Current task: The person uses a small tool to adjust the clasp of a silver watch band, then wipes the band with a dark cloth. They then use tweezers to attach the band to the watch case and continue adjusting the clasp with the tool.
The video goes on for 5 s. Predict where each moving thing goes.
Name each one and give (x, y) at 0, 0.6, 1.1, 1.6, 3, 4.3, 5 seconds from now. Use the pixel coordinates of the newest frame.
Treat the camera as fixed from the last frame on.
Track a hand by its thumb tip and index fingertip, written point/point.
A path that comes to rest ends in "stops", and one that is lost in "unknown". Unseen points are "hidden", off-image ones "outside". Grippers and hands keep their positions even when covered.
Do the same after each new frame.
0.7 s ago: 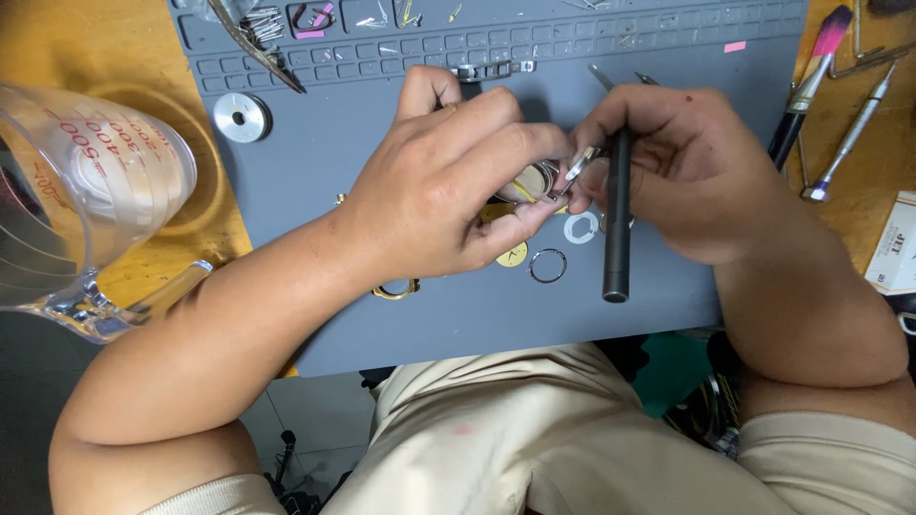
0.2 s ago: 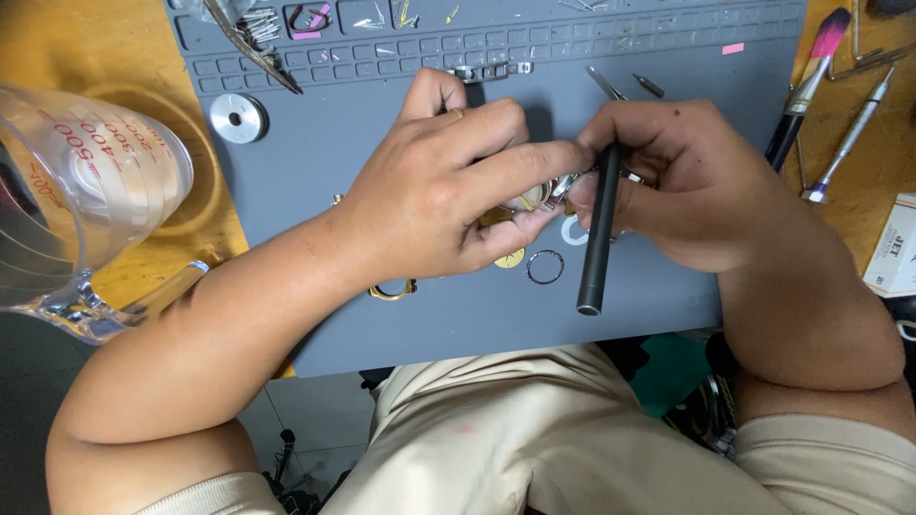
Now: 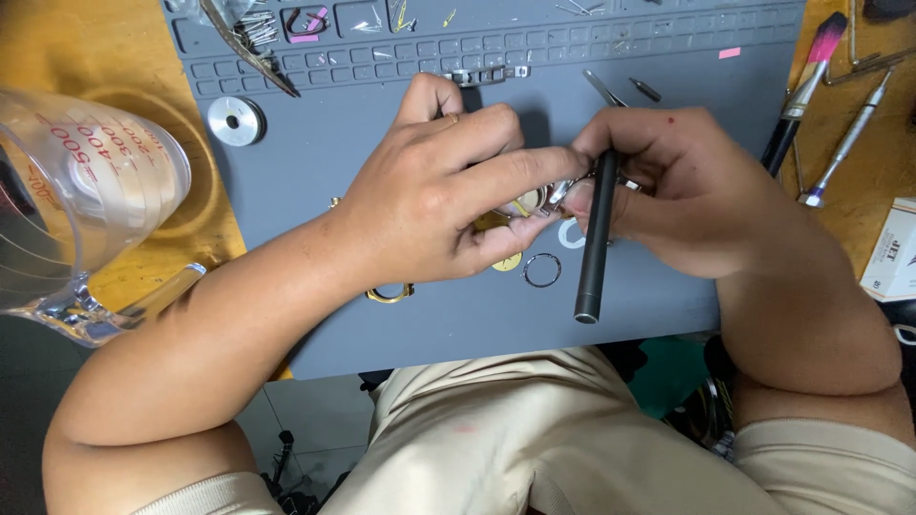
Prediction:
black pen-shaped screwdriver: (600, 225) (589, 231) (588, 233) (609, 211) (594, 205) (562, 203) (562, 200)
silver watch case: (527, 200) (522, 204) (519, 209) (530, 182) (530, 177) (523, 178) (529, 184)
silver watch band: (572, 185) (569, 184) (560, 195) (579, 169) (573, 164) (553, 172) (556, 179)
thin reddish-tipped tool: hidden hidden hidden hidden (385, 87) (398, 111) (405, 113)
left hand: (556, 203)/(571, 163) (550, 203)/(570, 150) (539, 205)/(559, 173) (513, 186)/(550, 136) (498, 160)/(552, 118) (503, 179)/(515, 173) (518, 194)/(512, 187)
right hand: (568, 201)/(576, 184) (564, 202)/(563, 184) (555, 207)/(566, 201) (574, 178)/(581, 174) (569, 179)/(578, 163) (577, 189)/(559, 179) (586, 196)/(561, 174)

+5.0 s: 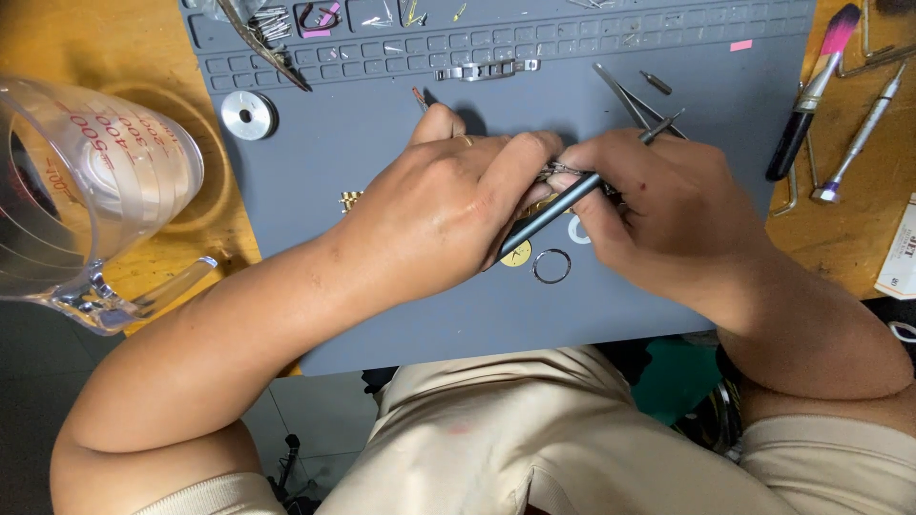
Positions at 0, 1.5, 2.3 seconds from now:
left hand: (533, 181)/(526, 175) (544, 176)/(517, 191) (539, 178)/(529, 182)
right hand: (600, 187)/(575, 165) (608, 188)/(573, 172) (567, 168)/(569, 182)

